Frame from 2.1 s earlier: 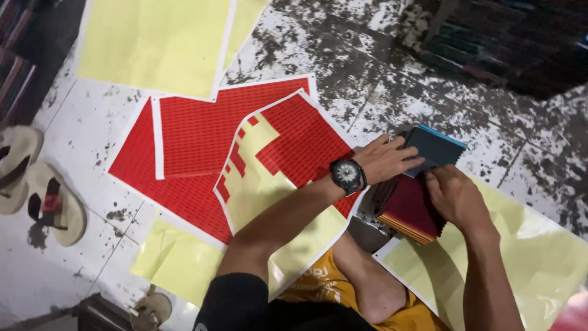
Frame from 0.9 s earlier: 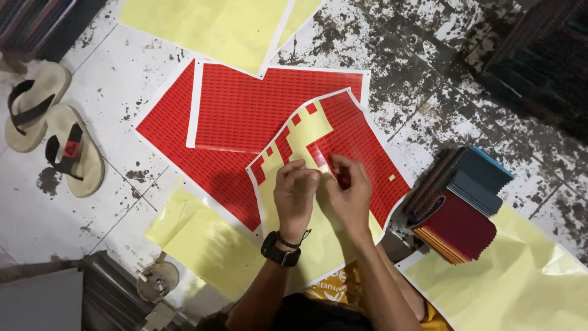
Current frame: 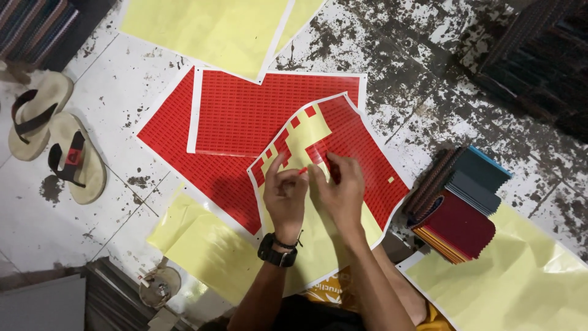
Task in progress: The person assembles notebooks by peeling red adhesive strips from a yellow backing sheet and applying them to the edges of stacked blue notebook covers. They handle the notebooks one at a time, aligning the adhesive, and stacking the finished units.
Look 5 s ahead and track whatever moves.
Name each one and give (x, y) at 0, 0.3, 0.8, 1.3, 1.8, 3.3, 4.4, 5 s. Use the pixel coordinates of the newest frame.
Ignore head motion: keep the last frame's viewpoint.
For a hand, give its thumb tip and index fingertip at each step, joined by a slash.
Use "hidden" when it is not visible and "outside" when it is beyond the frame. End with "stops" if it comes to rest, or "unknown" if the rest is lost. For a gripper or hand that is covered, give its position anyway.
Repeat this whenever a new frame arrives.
small red sticker: hidden hidden hidden hidden hidden hidden (525, 200) (473, 159)
left hand: (304, 177)/(281, 155) (301, 176)/(282, 159) (307, 175)/(275, 150) (303, 174)/(266, 148) (300, 169)/(259, 147) (258, 153)/(261, 137) (526, 178)/(526, 193) (456, 157)/(468, 157)
right hand: (312, 169)/(327, 155) (315, 165)/(320, 161) (318, 180)/(321, 162) (310, 162)/(313, 161) (307, 159)/(319, 148) (282, 199)/(287, 193) (534, 210)/(530, 205) (478, 165)/(474, 164)

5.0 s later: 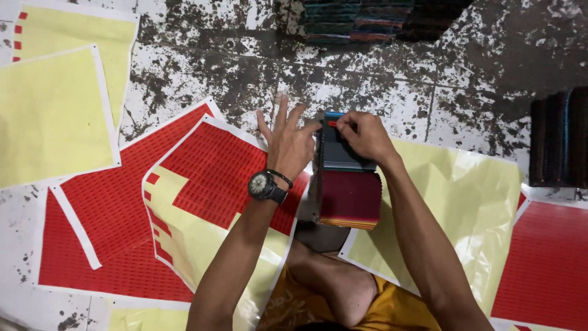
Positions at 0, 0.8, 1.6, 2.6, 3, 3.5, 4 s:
left hand: (306, 137)/(317, 130) (320, 133)/(330, 125) (311, 143)/(325, 114) (316, 131)/(328, 126) (312, 135)/(326, 125) (309, 138)/(321, 116) (320, 143)/(329, 118)
right hand: (340, 127)/(337, 127) (348, 126)/(348, 117) (348, 161)/(347, 151) (339, 127)/(338, 125) (344, 126)/(348, 122) (345, 139)/(341, 129) (338, 131)/(338, 130)

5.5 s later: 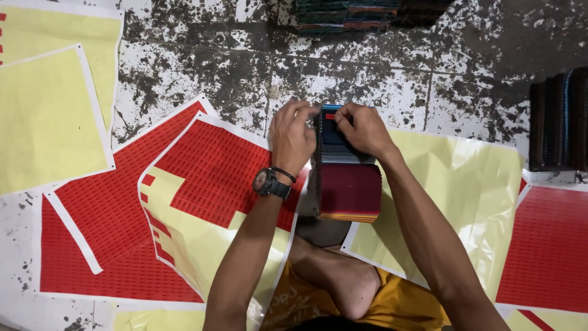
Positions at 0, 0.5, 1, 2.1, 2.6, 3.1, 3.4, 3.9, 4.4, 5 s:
small red sticker: hidden hidden hidden (332, 126) (332, 117) (331, 117) (330, 116) (330, 114) hidden hidden
small red sticker: hidden hidden hidden (309, 157) hidden hidden hidden hidden (303, 146) (328, 137)
left hand: (304, 131)/(315, 112) (317, 123)/(327, 119) (302, 131)/(312, 118) (322, 128)/(331, 105) (308, 131)/(319, 122) (314, 131)/(323, 124) (316, 128)/(327, 121) (315, 127)/(327, 117) (306, 119)/(312, 100) (330, 97)/(335, 92)
right hand: (335, 120)/(336, 122) (336, 120)/(336, 115) (345, 119)/(347, 111) (337, 129)/(335, 124) (337, 120)/(336, 122) (336, 119)/(336, 120) (336, 118)/(336, 119) (345, 123)/(347, 116) (347, 130)/(343, 121) (337, 131)/(335, 132)

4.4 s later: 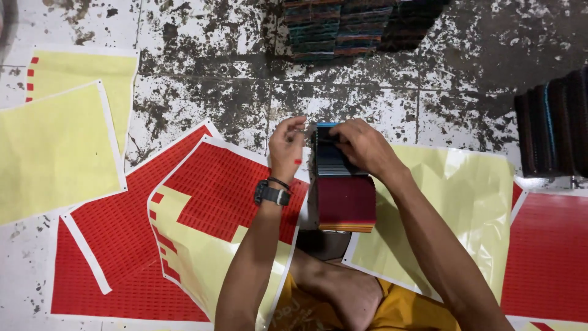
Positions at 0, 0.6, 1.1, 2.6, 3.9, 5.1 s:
small red sticker: hidden (327, 145) (325, 133) hidden hidden hidden
small red sticker: (298, 162) (321, 152) hidden (302, 155) (325, 134) hidden
left hand: (299, 137)/(305, 119) (321, 116)/(325, 111) (307, 141)/(313, 138) (307, 121)/(316, 113) (320, 137)/(317, 127) (330, 149)/(328, 144)
right hand: (338, 146)/(334, 138) (329, 146)/(326, 147) (330, 135)/(330, 136) (330, 157)/(327, 149) (330, 136)/(328, 136) (345, 147)/(343, 138)

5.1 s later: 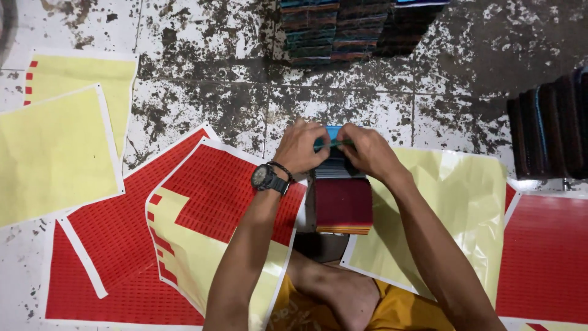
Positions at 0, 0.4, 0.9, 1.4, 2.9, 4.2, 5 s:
multicolored fabric swatch book with blue cover: (341, 179) (341, 180) (341, 182) (341, 180) (345, 205) (347, 176) (344, 178)
left hand: (327, 151)/(325, 145) (326, 159)/(330, 153) (321, 166)/(330, 140) (322, 169)/(326, 122) (332, 231)/(340, 210) (335, 162)/(346, 148) (341, 145)/(328, 116)
right hand: (342, 149)/(340, 140) (350, 177)/(339, 153) (347, 180)/(338, 147) (352, 158)/(328, 123) (342, 222)/(333, 220) (351, 194)/(345, 182) (349, 152)/(373, 118)

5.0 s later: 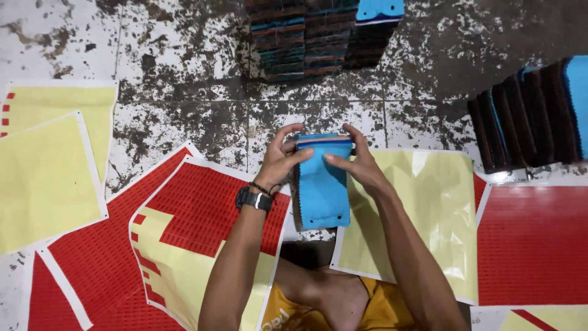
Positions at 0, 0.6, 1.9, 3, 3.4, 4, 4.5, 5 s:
multicolored fabric swatch book with blue cover: (322, 182) (325, 196) outside outside outside stops
fabric swatch book with blue cover: (320, 150) (320, 150) (320, 150) (320, 150) (320, 150) (320, 174) (317, 172) (321, 176)
left hand: (316, 151)/(303, 126) (314, 161)/(299, 133) (416, 8)/(392, 6) outside/(370, 20) (323, 88)/(318, 86) (314, 190)/(295, 173) (309, 190)/(294, 176) (307, 186)/(298, 171)
right hand: (324, 157)/(345, 125) (324, 167)/(326, 152) outside outside (421, 3)/(430, 2) (331, 187)/(342, 175) (328, 187)/(342, 174) (345, 190)/(355, 172)

